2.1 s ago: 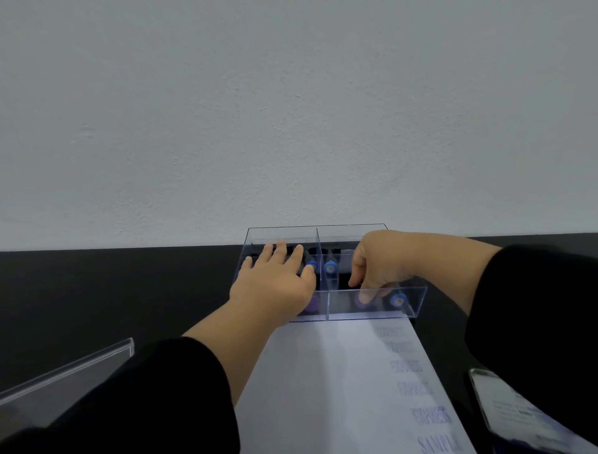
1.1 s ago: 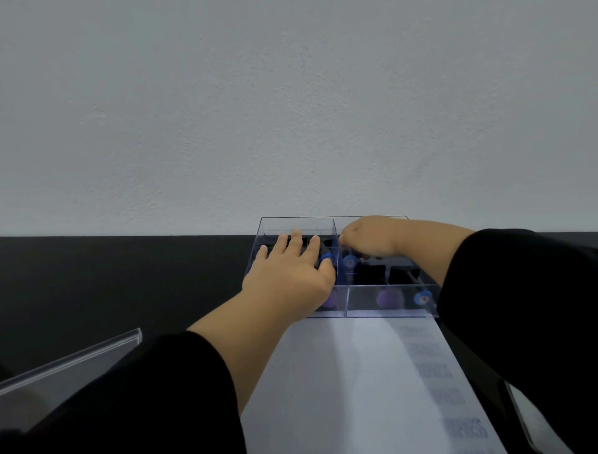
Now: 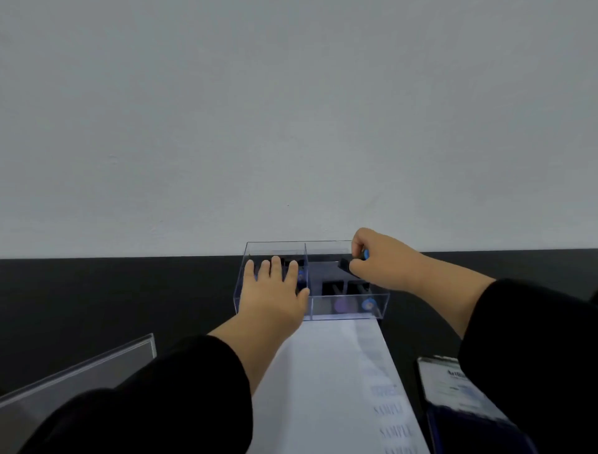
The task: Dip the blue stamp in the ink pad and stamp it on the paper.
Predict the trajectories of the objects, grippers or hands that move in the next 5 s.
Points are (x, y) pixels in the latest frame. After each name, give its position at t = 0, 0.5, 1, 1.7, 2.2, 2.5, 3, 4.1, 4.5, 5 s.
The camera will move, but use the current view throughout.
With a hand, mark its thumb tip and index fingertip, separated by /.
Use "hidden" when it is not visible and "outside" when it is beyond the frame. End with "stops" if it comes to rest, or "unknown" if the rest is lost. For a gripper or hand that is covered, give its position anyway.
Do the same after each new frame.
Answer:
blue-capped black stamp: (356, 259) (454, 353) (527, 453) outside outside outside outside outside outside outside
left hand: (304, 282)/(292, 253) (338, 445)/(327, 380) outside/(334, 426) outside/(334, 430) outside/(335, 431) outside/(337, 432) outside/(338, 430) stops
right hand: (349, 259)/(352, 256) (427, 358)/(428, 326) (496, 433)/(513, 411) (488, 443)/(490, 422) outside/(502, 438) outside outside outside outside outside

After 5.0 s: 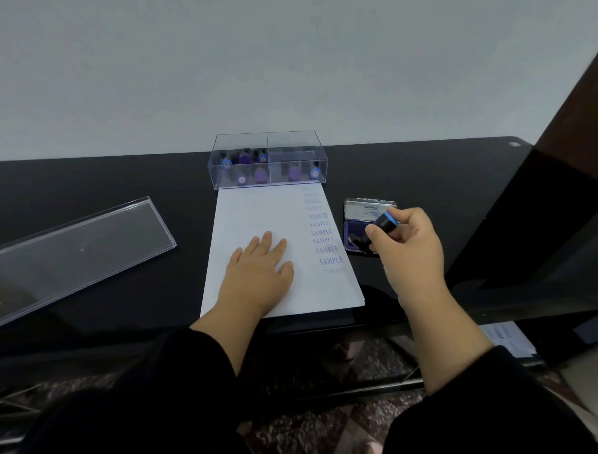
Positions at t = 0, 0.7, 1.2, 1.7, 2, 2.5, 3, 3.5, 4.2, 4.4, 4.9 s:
blue-capped black stamp: (380, 227) (379, 228) (382, 219) (381, 223) (385, 231) (389, 236) (377, 246) (348, 263) (342, 268) (349, 263) (397, 238)
right hand: (366, 220)/(383, 209) (366, 222)/(380, 211) (377, 215)/(382, 203) (377, 223)/(379, 211) (385, 230)/(384, 217) (386, 234)/(388, 221) (366, 246)/(372, 234) (341, 262)/(342, 247) (337, 264)/(336, 248) (342, 260)/(345, 248) (389, 228)/(407, 220)

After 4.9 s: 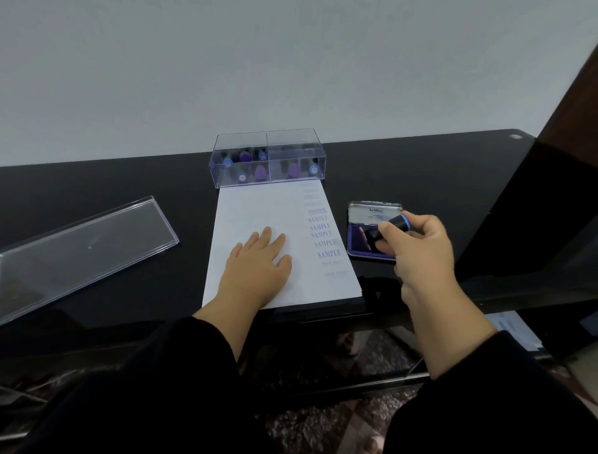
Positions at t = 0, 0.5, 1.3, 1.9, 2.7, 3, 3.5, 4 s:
blue-capped black stamp: (392, 228) (391, 226) (387, 226) (386, 225) (382, 225) stops
right hand: (383, 219)/(401, 210) (384, 215)/(399, 206) (374, 219)/(389, 209) (375, 219)/(389, 209) (379, 222)/(380, 210) (380, 227)/(380, 214) (380, 229)/(381, 213) (374, 227)/(378, 212)

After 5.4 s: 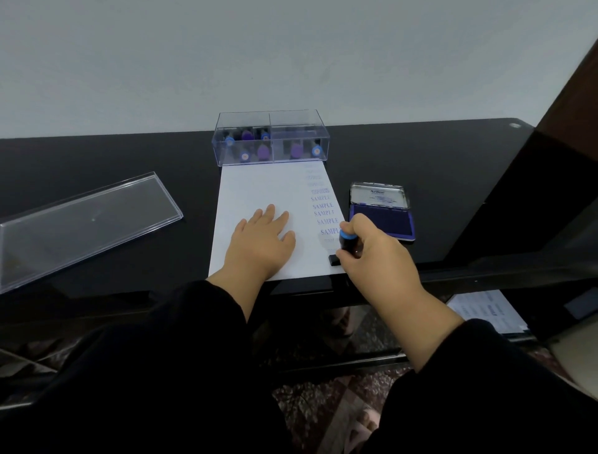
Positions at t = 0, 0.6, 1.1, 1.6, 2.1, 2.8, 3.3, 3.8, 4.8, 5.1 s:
blue-capped black stamp: (347, 245) (354, 235) (382, 216) (380, 215) (380, 214) (386, 192) (377, 198) (378, 198) (299, 141) (294, 145)
left hand: (288, 228)/(284, 206) (288, 227)/(284, 206) (288, 228)/(285, 205) (288, 228)/(285, 206) (288, 228)/(284, 206) (289, 230)/(275, 206) (290, 229)/(278, 206) (286, 217)/(273, 197) (252, 183)/(251, 167) (252, 183)/(251, 167)
right hand: (340, 247)/(340, 228) (343, 240)/(353, 226) (367, 219)/(382, 208) (365, 220)/(378, 203) (365, 219)/(379, 200) (381, 196)/(385, 178) (374, 201)/(376, 185) (375, 200)/(376, 188) (294, 143)/(299, 132) (291, 147)/(294, 138)

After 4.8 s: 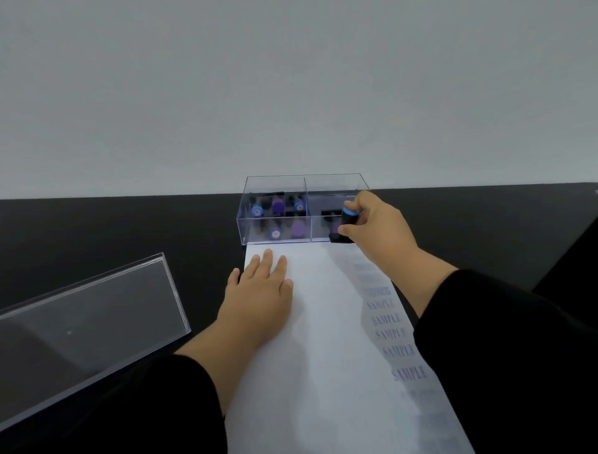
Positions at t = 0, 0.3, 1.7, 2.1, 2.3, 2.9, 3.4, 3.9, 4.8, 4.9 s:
blue-capped black stamp: (347, 222) (339, 225) (333, 232) (349, 213) (361, 218) (361, 220) (369, 227) (433, 263) (452, 290) (445, 276)
open blue ink pad: (464, 343) (464, 343) (464, 343) (464, 343) (464, 343) (464, 343) (464, 343) (464, 343) (445, 309) (436, 294)
left hand: (284, 274)/(282, 249) (284, 273)/(282, 248) (286, 274)/(282, 249) (283, 274)/(282, 249) (284, 274)/(282, 249) (284, 274)/(282, 248) (289, 278)/(281, 250) (301, 292)/(291, 264) (306, 294)/(299, 265) (300, 287)/(295, 260)
right hand: (341, 224)/(347, 210) (335, 228)/(339, 216) (330, 234)/(329, 218) (341, 215)/(348, 202) (353, 219)/(360, 205) (352, 222)/(360, 207) (360, 228)/(367, 212) (422, 270)/(427, 250) (447, 292)/(450, 275) (439, 278)/(443, 262)

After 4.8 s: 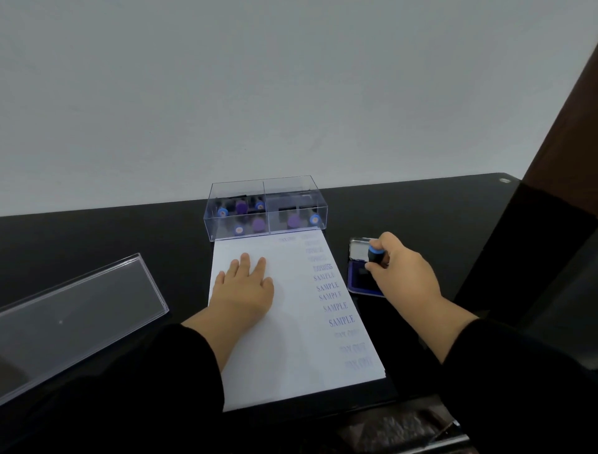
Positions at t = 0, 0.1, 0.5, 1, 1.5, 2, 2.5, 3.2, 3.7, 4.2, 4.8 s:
blue-capped black stamp: (374, 258) (370, 249) (362, 236) (363, 237) (358, 221) (295, 219) (291, 228) (290, 231) (290, 231) (317, 211) (316, 213)
open blue ink pad: (363, 269) (357, 259) (349, 243) (347, 242) (345, 235) stops
right hand: (370, 260)/(372, 247) (365, 251)/(368, 238) (359, 237)/(361, 224) (358, 239)/(362, 228) (352, 225)/(354, 210) (293, 219)/(292, 202) (288, 229)/(285, 214) (287, 232)/(284, 217) (287, 232)/(285, 216) (310, 211)/(319, 195) (310, 214)/(318, 198)

